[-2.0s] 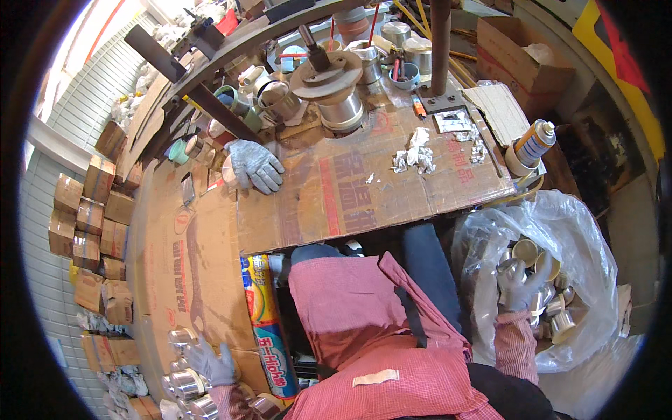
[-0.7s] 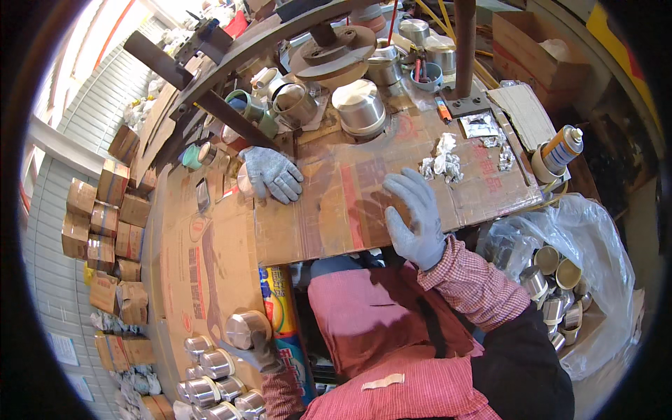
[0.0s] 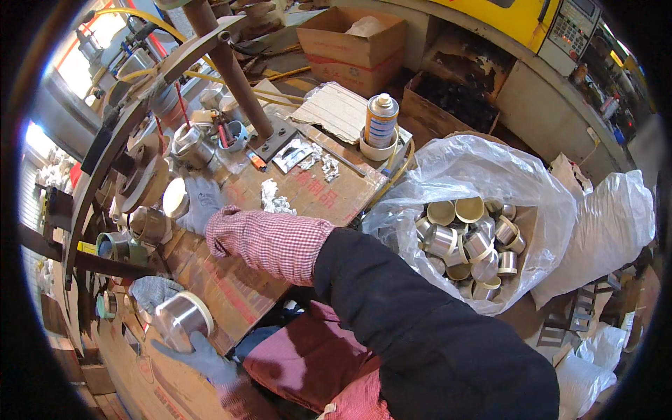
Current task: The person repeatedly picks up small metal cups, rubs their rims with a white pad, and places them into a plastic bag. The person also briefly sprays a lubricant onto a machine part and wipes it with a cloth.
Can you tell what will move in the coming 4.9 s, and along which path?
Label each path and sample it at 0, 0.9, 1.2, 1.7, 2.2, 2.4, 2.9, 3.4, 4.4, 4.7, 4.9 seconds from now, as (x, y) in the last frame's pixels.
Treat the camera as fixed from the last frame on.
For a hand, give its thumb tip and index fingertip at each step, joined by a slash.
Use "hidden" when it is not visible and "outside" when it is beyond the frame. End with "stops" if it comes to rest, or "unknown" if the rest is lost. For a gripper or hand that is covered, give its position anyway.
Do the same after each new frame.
steel cup with cream rim: (183, 197) (180, 199) (177, 198) (268, 194) (475, 229) (508, 235) hidden hidden hidden hidden hidden
steel cup with cream rim: (183, 320) (178, 273) (172, 257) (188, 197) (186, 211) (186, 211) (186, 211) (186, 211) (186, 211) (186, 211) (187, 201)
steel cup with cream rim: hidden hidden hidden hidden hidden hidden outside outside (202, 339) (182, 317) (159, 281)
left hand: (191, 333)/(152, 335) (183, 270)/(153, 286) (181, 256)/(149, 280) (202, 193)/(163, 199) (238, 292)/(193, 285) (251, 334)/(207, 325) outside outside (234, 336)/(184, 339) (212, 318)/(162, 326) (185, 278)/(141, 290)
right hand: (179, 220)/(188, 178) (176, 216)/(182, 187) (177, 215)/(187, 186) (296, 217)/(319, 152) (487, 218)/(508, 199) (466, 213)/(487, 191) (298, 266)/(291, 227) (303, 278)/(290, 249) (259, 269)/(242, 249) (204, 216)/(212, 168) (186, 213)/(197, 173)

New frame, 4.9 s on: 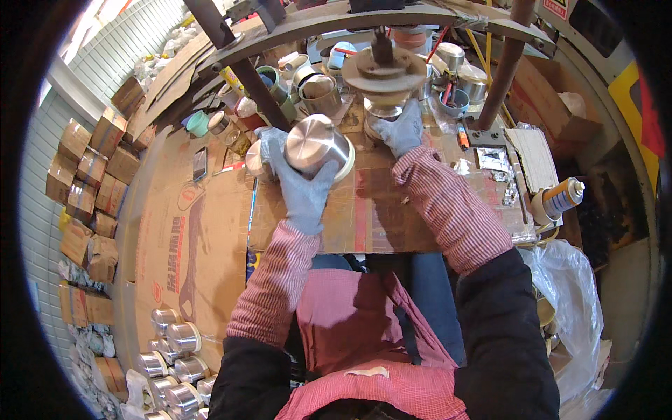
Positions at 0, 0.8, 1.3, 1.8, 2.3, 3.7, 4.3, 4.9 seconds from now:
steel cup with cream rim: (384, 112) (548, 315) hidden hidden hidden hidden hidden hidden
steel cup with cream rim: (318, 148) (387, 118) (387, 118) (387, 118) (387, 118) (536, 309) hidden hidden
left hand: (334, 166)/(278, 138) (367, 174)/(343, 141) (313, 208)/(307, 191) (318, 209)/(312, 194) (320, 210)/(315, 195) (308, 197)/(303, 184) (320, 211)/(314, 196) (384, 242)/(394, 212)
right hand: (371, 119)/(403, 100) (543, 317)/(567, 322) (485, 250)/(520, 229) (439, 247)/(466, 221) (430, 246)/(449, 218) (521, 316)/(549, 308) (529, 292)/(541, 302) (468, 396)/(464, 398)

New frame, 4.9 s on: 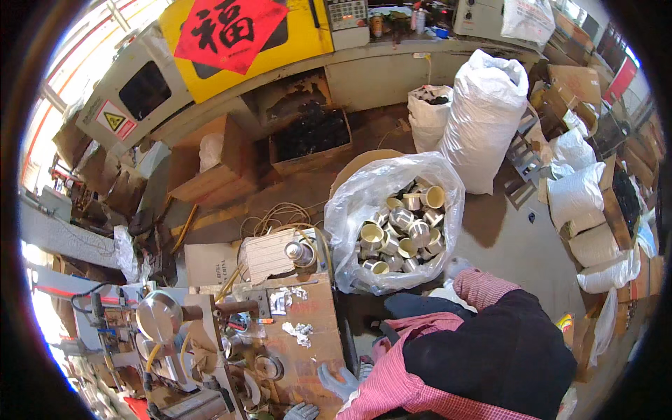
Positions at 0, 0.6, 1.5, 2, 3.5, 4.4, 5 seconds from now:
yellow sliding machine door with black handle: (244, 37) (244, 37) (244, 37) (244, 37) (219, 48) (205, 43) (223, 44)
long metal tongs with black grips: hidden hidden (404, 28) (404, 28) (406, 25) (427, 59) (369, 63)
left hand: (340, 368)/(322, 365) (400, 293)/(398, 298) (407, 202)/(407, 209) (345, 110)/(338, 111) (254, 68)/(253, 67) (261, 61)/(255, 62) (268, 57)/(260, 61)
right hand: (447, 264)/(450, 261) (507, 233)/(505, 233) (459, 137)/(454, 138) (410, 49)/(413, 48) (410, 23)/(406, 23) (429, 66)/(431, 67) (388, 60)/(381, 58)

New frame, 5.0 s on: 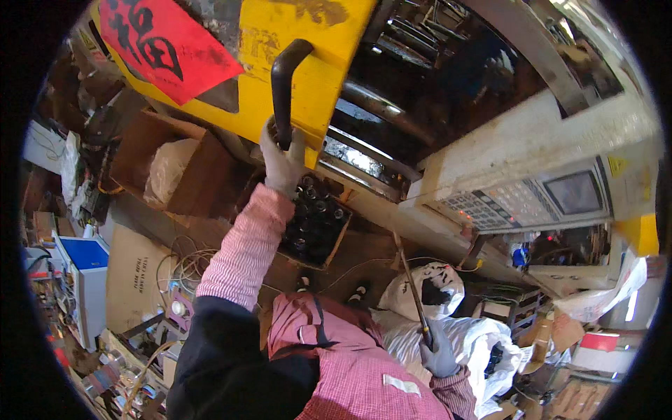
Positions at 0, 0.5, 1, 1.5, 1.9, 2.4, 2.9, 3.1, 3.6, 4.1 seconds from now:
yellow sliding machine door with black handle: (226, 52) (225, 10) stops
long metal tongs with black grips: (414, 292) (411, 131) (426, 93) (419, 90) (425, 84) (433, 84) (438, 86) (435, 83) (437, 87) (433, 96)
left hand: (297, 137)/(280, 129) (387, 195)/(394, 184) (396, 126)/(400, 124) (392, 122)/(403, 120) (395, 90)/(414, 111) (412, 94)/(427, 102) (423, 117)/(427, 111) (415, 83)/(421, 105) (418, 124)/(426, 123) (417, 136)/(412, 135)
right hand: (422, 342)/(424, 323) (397, 184)/(401, 160) (418, 108)/(421, 99) (409, 102)/(410, 100) (419, 92)/(417, 88) (425, 87)/(428, 86) (426, 86)/(423, 88) (421, 88)/(428, 87) (421, 99)/(428, 98) (423, 88)/(417, 91)

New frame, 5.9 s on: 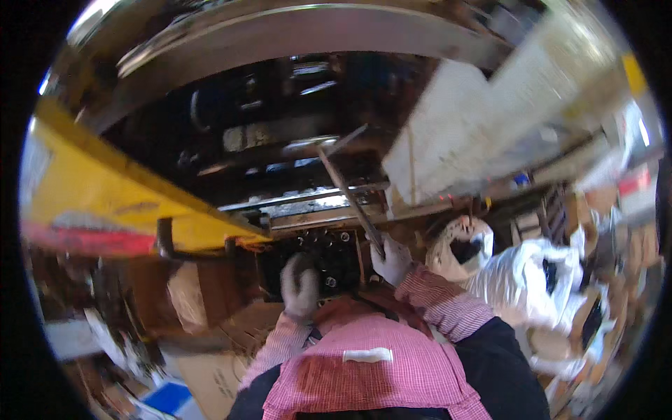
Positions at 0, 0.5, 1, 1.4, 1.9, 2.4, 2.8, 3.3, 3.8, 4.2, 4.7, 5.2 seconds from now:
yellow sliding machine door with black handle: (116, 205) (108, 216) (123, 227) (150, 222) (115, 214) (115, 214) (115, 214) (101, 193) (99, 186) (106, 175) (123, 174) (128, 173)
long metal tongs with black grips: (351, 199) (473, 251) (472, 162) (488, 178) stops
orange spray can: hidden hidden (425, 173) (424, 175) (463, 227) (384, 265) (346, 212) (316, 95) (323, 105) hidden hidden hidden
left hand: (319, 271)/(311, 254) (188, 236)/(175, 236) (188, 225)/(171, 226) (209, 206)/(191, 204) (381, 249)/(373, 235) (369, 263)/(399, 277) (282, 277)/(273, 258) (199, 231)/(171, 219) (198, 233)/(171, 220) (205, 230)/(178, 213) (208, 234)/(180, 213) (215, 233)/(187, 213)
right hand: (369, 243)/(373, 234) (462, 282)/(468, 278) (469, 173)/(476, 172) (445, 174)/(462, 159) (508, 228)/(519, 200) (433, 284)/(444, 226) (355, 204)/(376, 161) (323, 67)/(335, 62) (307, 88)/(323, 61) (332, 87)/(328, 60) (333, 88)/(327, 62) (322, 84)/(333, 66)

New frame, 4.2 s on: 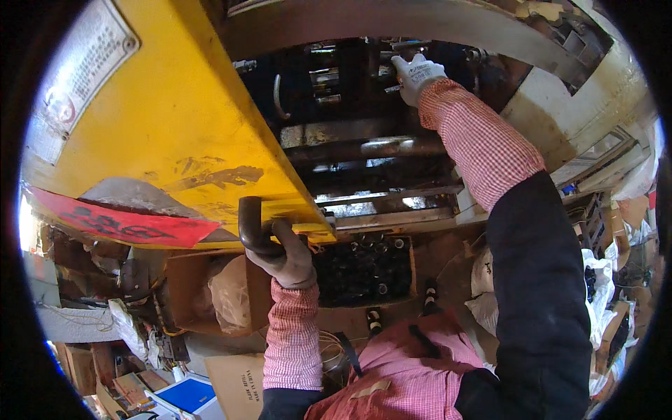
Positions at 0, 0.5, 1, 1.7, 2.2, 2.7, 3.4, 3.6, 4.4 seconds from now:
yellow sliding machine door with black handle: (158, 152) (179, 153) (185, 153) (239, 123) (310, 99) (227, 154) (196, 196) stops
orange spray can: hidden hidden hidden (433, 214) (517, 239) (511, 174) (520, 174) (520, 174) hidden
left hand: (277, 224)/(246, 203) (280, 228)/(250, 202) (290, 228)/(259, 203) (381, 201)/(375, 188) (466, 202)/(465, 200) (462, 192)/(458, 207) (427, 284)/(422, 275) (467, 276)/(462, 268) (550, 350)/(547, 346)
right hand: (405, 86)/(400, 60) (406, 87)/(398, 62) (395, 83)/(403, 67) (425, 226)/(438, 184) (516, 231)/(539, 215) (506, 168)/(525, 159) (484, 346)/(489, 342) (472, 376)/(469, 375) (478, 383)/(465, 383)

